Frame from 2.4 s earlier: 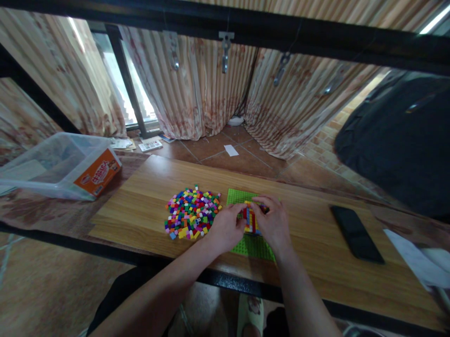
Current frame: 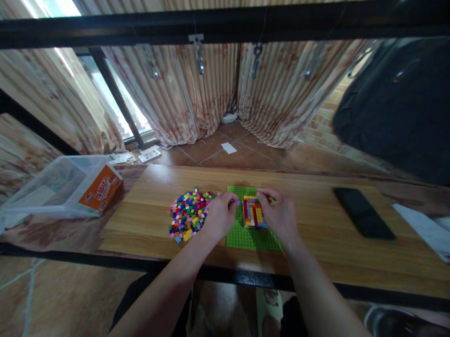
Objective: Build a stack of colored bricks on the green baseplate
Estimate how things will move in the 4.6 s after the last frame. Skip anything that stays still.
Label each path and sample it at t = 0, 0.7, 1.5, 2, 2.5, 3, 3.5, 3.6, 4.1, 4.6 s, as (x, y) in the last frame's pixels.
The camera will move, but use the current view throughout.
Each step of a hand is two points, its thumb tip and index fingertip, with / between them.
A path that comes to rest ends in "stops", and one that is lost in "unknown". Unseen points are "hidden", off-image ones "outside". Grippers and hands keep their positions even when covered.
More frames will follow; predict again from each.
small purple brick: (236, 202) (247, 202) (247, 202) hidden hidden hidden hidden hidden hidden hidden
left hand: (235, 204)/(240, 205) (243, 204)/(246, 205) (244, 202)/(247, 202) (245, 203)/(245, 201) (240, 201)/(243, 200) (202, 200)/(209, 197) (209, 205)/(215, 206) (210, 202)/(215, 203) (239, 203)/(237, 192) (239, 204)/(237, 191)
right hand: (260, 193)/(255, 195) (259, 194)/(254, 195) (252, 198)/(247, 198) (256, 203)/(244, 201) (259, 201)/(247, 197) (260, 197)/(253, 196) (260, 196)/(253, 196) (261, 196)/(253, 195) (241, 203)/(231, 199) (241, 204)/(237, 206)

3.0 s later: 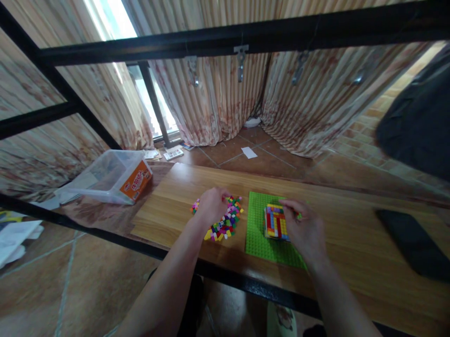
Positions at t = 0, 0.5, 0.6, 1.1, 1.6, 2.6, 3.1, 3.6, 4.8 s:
small pink brick: hidden hidden hidden (261, 205) (263, 211) (270, 210) stops
left hand: (224, 202)/(231, 200) (230, 207)/(236, 209) (231, 205)/(236, 207) (263, 210)/(262, 199) (263, 211)/(261, 197) (266, 224)/(276, 219) (265, 225)/(276, 219) (265, 225)/(274, 222) (256, 211)/(260, 213)
right hand: (287, 207)/(278, 205) (287, 206)/(278, 204) (287, 206)/(278, 204) (266, 210)/(256, 205) (267, 212)/(261, 212) (275, 208)/(273, 209) (271, 210)/(272, 208) (272, 210)/(272, 203) (270, 210)/(262, 208)

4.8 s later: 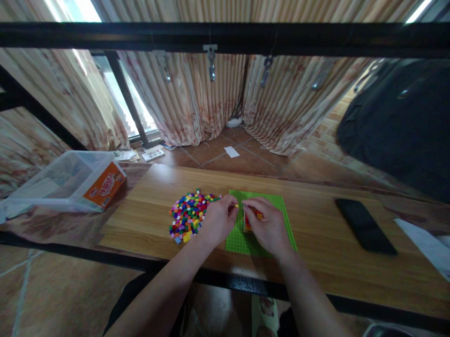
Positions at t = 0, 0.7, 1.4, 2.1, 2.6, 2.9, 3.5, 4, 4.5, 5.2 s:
small yellow brick: hidden (241, 207) (262, 201) (254, 210) hidden hidden hidden hidden hidden hidden
left hand: (235, 209)/(239, 210) (240, 211)/(244, 207) (238, 206)/(241, 201) (245, 222)/(254, 214) (246, 223)/(254, 219) (246, 224)/(254, 220) (220, 200)/(227, 198) (206, 187)/(211, 183) (207, 188)/(213, 185) (213, 193)/(218, 190)
right hand: (246, 208)/(240, 206) (244, 209)/(237, 208) (263, 203)/(259, 201) (253, 207)/(254, 207) (251, 208)/(254, 203) (252, 209)/(255, 199) (264, 199)/(265, 195) (212, 233)/(209, 225) (208, 225)/(211, 225) (233, 208)/(230, 205)

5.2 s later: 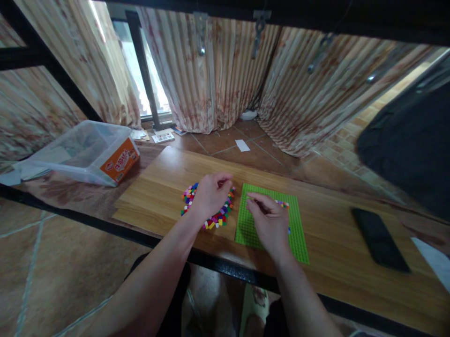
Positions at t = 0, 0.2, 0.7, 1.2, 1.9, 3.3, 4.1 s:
left hand: (229, 182)/(235, 180) (232, 185)/(238, 183) (235, 187)/(240, 188) (235, 188)/(241, 189) (235, 190)/(241, 192) (227, 184)/(232, 181) (215, 174)/(221, 171)
right hand: (250, 201)/(246, 197) (276, 195)/(271, 192) (287, 200)/(283, 197) (273, 204)/(270, 202) (271, 205)/(270, 203) (261, 207)/(257, 205) (215, 227)/(211, 226)

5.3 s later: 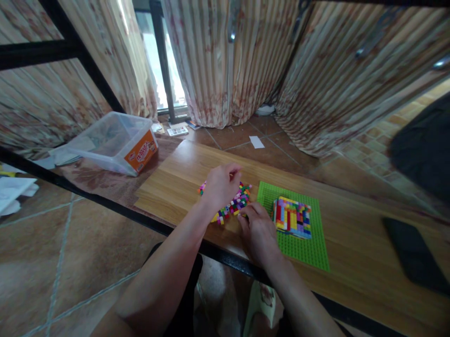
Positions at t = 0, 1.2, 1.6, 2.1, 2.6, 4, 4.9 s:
left hand: (238, 174)/(244, 172) (246, 181)/(251, 181) (246, 182)/(249, 181) (247, 182)/(249, 182) (246, 183)/(249, 184) (250, 188)/(253, 192) (268, 199)/(272, 205)
right hand: (242, 215)/(237, 217) (300, 209)/(294, 205) (300, 209)/(296, 205) (300, 200)/(301, 198) (298, 202)/(293, 199) (253, 212)/(250, 199) (273, 201)/(266, 202)

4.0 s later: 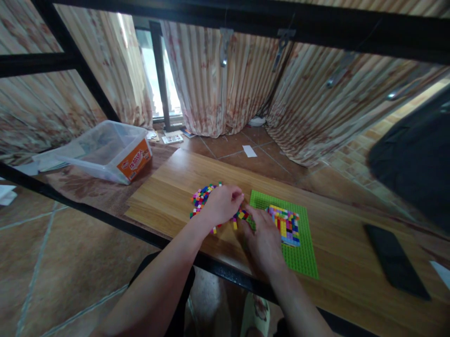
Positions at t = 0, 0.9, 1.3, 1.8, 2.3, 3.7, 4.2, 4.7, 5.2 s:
small red brick: hidden (262, 208) (264, 212) (267, 210) (270, 207) (290, 215) (289, 215) hidden hidden
left hand: (242, 197)/(245, 200) (259, 208)/(263, 213) (262, 210)/(266, 215) (264, 208)/(268, 208) (272, 211)/(270, 212) (266, 206)/(264, 208) (268, 209)/(266, 210) (276, 214)/(273, 215) (279, 214)/(273, 215)
right hand: (245, 220)/(242, 207) (264, 209)/(257, 210) (265, 212)/(260, 217) (270, 210)/(266, 212) (272, 210)/(271, 208) (291, 216)/(291, 215) (289, 216)/(290, 214) (296, 213)/(291, 208) (275, 217)/(266, 208)

